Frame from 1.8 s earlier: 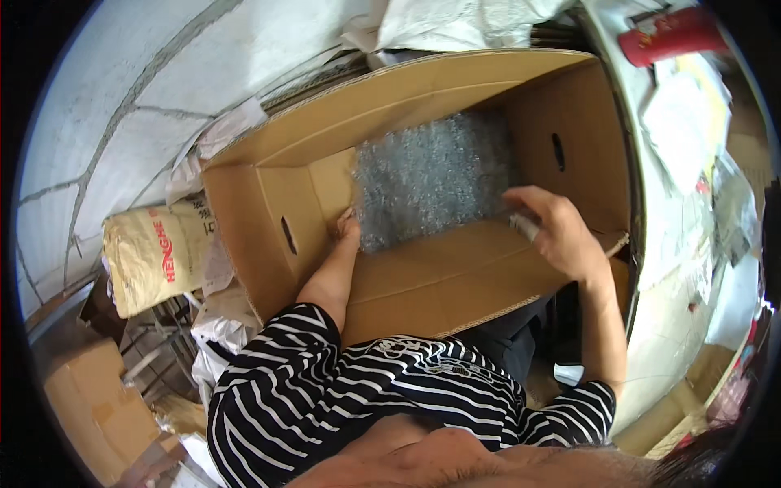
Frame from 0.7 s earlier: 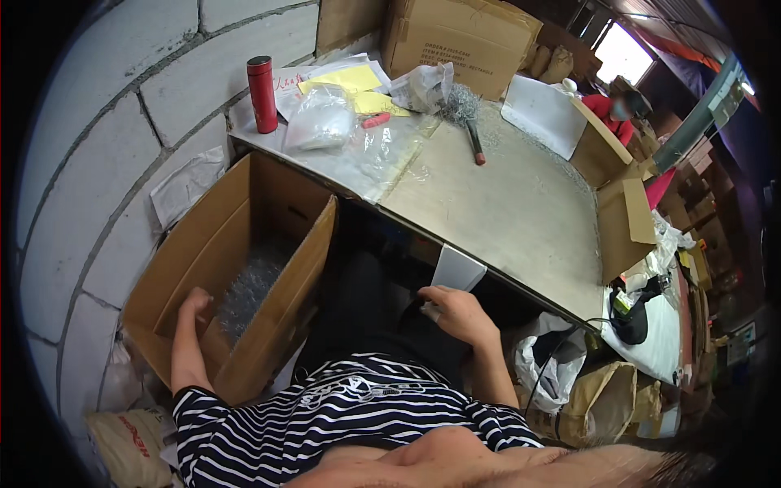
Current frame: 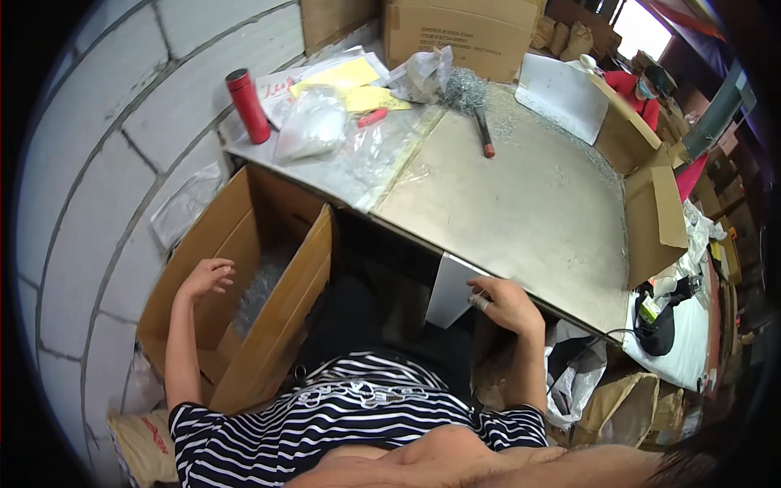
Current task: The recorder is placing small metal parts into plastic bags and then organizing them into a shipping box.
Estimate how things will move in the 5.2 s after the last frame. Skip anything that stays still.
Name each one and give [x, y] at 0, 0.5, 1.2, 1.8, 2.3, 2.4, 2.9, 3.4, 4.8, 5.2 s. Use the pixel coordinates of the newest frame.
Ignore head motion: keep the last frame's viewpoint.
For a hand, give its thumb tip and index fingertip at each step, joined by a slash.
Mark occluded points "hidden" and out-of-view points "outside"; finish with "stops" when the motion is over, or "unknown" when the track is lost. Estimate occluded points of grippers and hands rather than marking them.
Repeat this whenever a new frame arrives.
magnetic rod covered with small metal parts: [470, 101] [472, 98] [570, 171] [571, 178] stops
left hand: [227, 268]/[231, 265] [386, 98]/[384, 79] [403, 106]/[393, 93] [334, 138]/[328, 128] [310, 117]/[297, 112] [312, 113]/[296, 112] [318, 110]/[317, 116] [314, 93]/[317, 97] [304, 95]/[310, 99] [292, 85]/[301, 86]
right hand: [477, 300]/[474, 283] [483, 147]/[489, 134] [587, 218]/[590, 208] [335, 119]/[328, 115] [339, 128]/[340, 129] [344, 128]/[346, 129] [342, 121]/[349, 116] [329, 105]/[334, 100] [320, 105]/[328, 100] [325, 96]/[326, 95]

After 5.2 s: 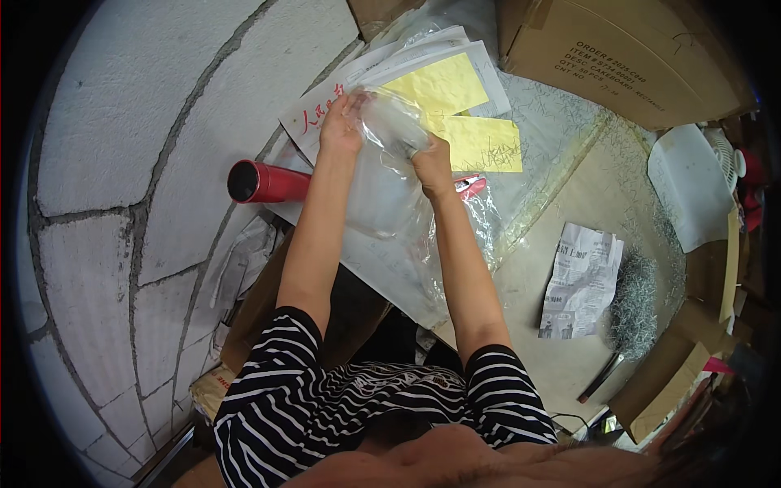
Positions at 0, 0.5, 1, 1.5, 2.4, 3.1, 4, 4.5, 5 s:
stack of small clear plastic bags: [397, 127] [436, 137] [459, 137] [517, 171] [513, 326] [485, 352] [476, 300] [464, 292] [448, 252]
left hand: [344, 95]/[358, 89] [328, 98]/[340, 93] [361, 158]/[344, 138] [396, 185]/[386, 158] [479, 262]/[502, 278] [460, 342]/[478, 339] [467, 299]/[472, 294] [457, 296]/[458, 286] [466, 333]/[470, 322]
right hand: [396, 148]/[399, 135] [440, 141]/[443, 131] [466, 141]/[462, 133] [523, 177]/[519, 162] [524, 327]/[522, 295] [494, 339]/[490, 329] [503, 334]/[523, 313] [469, 305]/[474, 293] [459, 269]/[465, 257]

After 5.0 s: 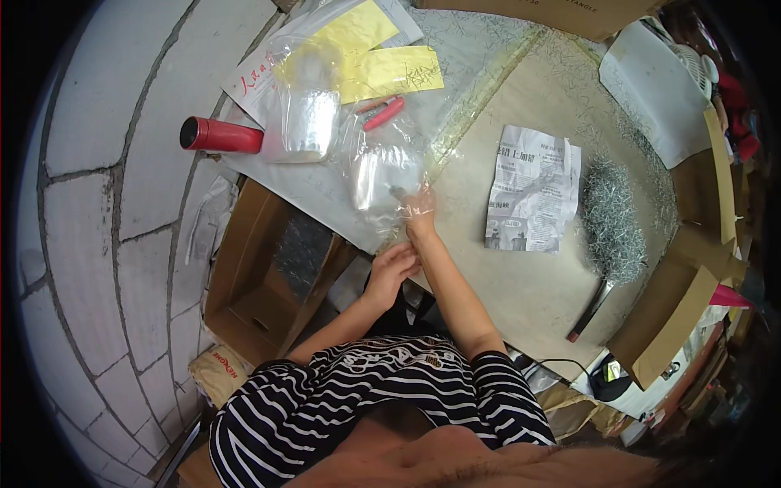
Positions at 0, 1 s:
stack of small clear plastic bags: [384, 178] [378, 154]
left hand: [407, 254]/[413, 244] [351, 233]/[357, 228]
right hand: [397, 192]/[404, 183] [410, 243]/[402, 215]

